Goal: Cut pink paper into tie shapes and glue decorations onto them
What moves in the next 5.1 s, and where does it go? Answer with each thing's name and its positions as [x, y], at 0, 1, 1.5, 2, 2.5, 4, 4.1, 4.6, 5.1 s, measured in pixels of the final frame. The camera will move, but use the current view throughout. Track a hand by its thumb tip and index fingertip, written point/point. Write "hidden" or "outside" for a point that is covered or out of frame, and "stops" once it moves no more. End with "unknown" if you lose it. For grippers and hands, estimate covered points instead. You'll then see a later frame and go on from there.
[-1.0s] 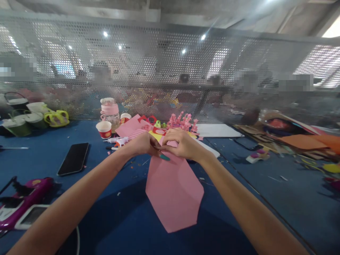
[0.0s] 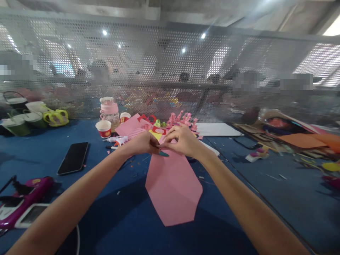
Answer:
pink tie-shaped paper: [173, 186] [173, 187] [176, 183] [171, 183] [172, 184] [174, 183] [171, 181] [169, 195] [168, 195]
thin pink paper strip: hidden hidden hidden hidden hidden [164, 143] [166, 139] [155, 157] [155, 157]
left hand: [160, 153]/[156, 153] [160, 156]/[160, 145] [160, 154]/[161, 146] [161, 155]/[160, 145] [163, 157]/[161, 147] [159, 156]/[159, 148] [157, 158]/[156, 151] [154, 170]/[153, 162] [155, 168]/[153, 161]
right hand: [158, 145]/[164, 148] [157, 142]/[163, 148] [157, 144]/[163, 148] [160, 146]/[163, 148] [159, 149]/[161, 149] [165, 129]/[165, 138] [171, 124]/[168, 133] [150, 154]/[155, 155] [153, 150]/[163, 156]

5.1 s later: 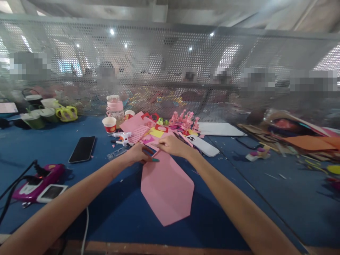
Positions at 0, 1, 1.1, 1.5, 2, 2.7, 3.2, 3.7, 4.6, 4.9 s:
pink tie-shaped paper: [167, 186] [167, 191] [167, 191] [167, 191] [165, 193] [166, 179] [162, 169] [165, 185] [167, 191] [163, 192]
thin pink paper strip: [156, 152] [160, 152] [160, 150] [165, 146] [171, 140] [208, 177] stops
left hand: [156, 161]/[154, 155] [159, 164]/[154, 159] [159, 164]/[154, 159] [157, 164]/[154, 159] [156, 164]/[154, 158] [157, 160]/[152, 153] [146, 146]/[147, 148] [155, 157]/[152, 154] [152, 155]/[152, 154] [148, 149]/[150, 147]
right hand: [154, 145]/[163, 151] [159, 142]/[170, 148] [162, 140]/[172, 147] [167, 139]/[176, 146] [171, 135]/[180, 141] [181, 125]/[186, 134] [172, 132]/[175, 137] [153, 160]/[158, 155] [155, 162]/[167, 160] [152, 161]/[162, 160]

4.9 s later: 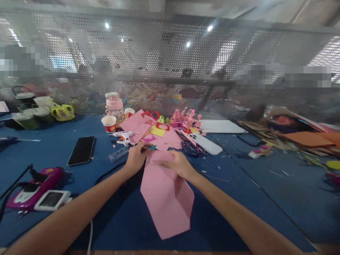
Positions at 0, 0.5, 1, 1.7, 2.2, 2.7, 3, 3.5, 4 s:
left hand: [150, 149]/[152, 146] [149, 149]/[151, 145] [150, 149]/[151, 146] [158, 162]/[159, 152] [151, 149]/[154, 148] [148, 146]/[152, 146] [147, 145]/[151, 144] [143, 143]/[144, 142] [152, 142]/[155, 141]
right hand: [156, 161]/[165, 160] [157, 162]/[163, 159] [157, 163]/[164, 161] [160, 154]/[169, 162] [162, 154]/[169, 161] [160, 153]/[173, 161] [160, 152]/[174, 160] [164, 150]/[175, 159] [165, 149]/[170, 159]

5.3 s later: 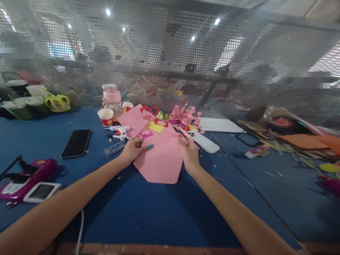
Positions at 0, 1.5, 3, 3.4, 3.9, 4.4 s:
pink tie-shaped paper: [161, 157] [163, 168] [139, 205] [141, 208] [138, 213] [118, 201]
white hot glue gun: [121, 130] [121, 130] [116, 129] [115, 128] [126, 119] [169, 125]
left hand: [154, 147]/[149, 145] [155, 151]/[150, 140] [136, 170]/[141, 168] [134, 173]/[135, 170] [133, 173]/[136, 170] [143, 151]/[146, 151]
right hand: [177, 137]/[180, 145] [167, 154]/[168, 149] [114, 136]/[124, 122] [118, 135]/[120, 123] [120, 125]/[131, 118] [164, 130]/[177, 127]

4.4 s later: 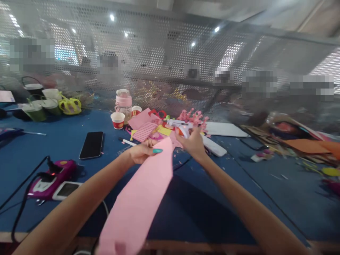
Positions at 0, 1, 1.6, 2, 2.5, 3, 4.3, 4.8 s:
pink tie-shaped paper: [139, 198] [170, 178] [170, 176] [169, 178] [164, 176] stops
white hot glue gun: [182, 127] [207, 137] [208, 137] [221, 138] [211, 138] stops
left hand: [160, 152]/[161, 152] [167, 155]/[160, 147] [163, 152]/[157, 143] [160, 153]/[163, 145] [168, 145]/[170, 137] [168, 142]/[174, 135] [164, 141]/[163, 143] [161, 135]/[162, 138]
right hand: [176, 132]/[187, 130] [199, 143]/[213, 137] [201, 144]/[213, 139] [212, 139]/[215, 142] [202, 143]/[213, 141] stops

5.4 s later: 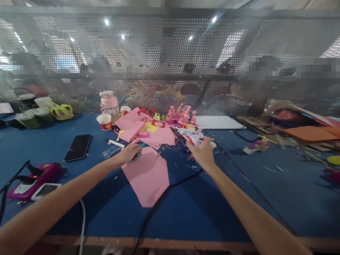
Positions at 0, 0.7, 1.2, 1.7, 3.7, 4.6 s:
pink tie-shaped paper: [147, 176] [147, 176] [147, 176] [147, 176] [151, 180] [154, 185]
white hot glue gun: [193, 137] [192, 136] [193, 136] [194, 136] hidden [172, 142]
left hand: [144, 145]/[138, 153] [149, 139]/[142, 140] [146, 130]/[146, 127] [165, 141]/[163, 137] [145, 171]/[154, 164] [145, 171]/[153, 166]

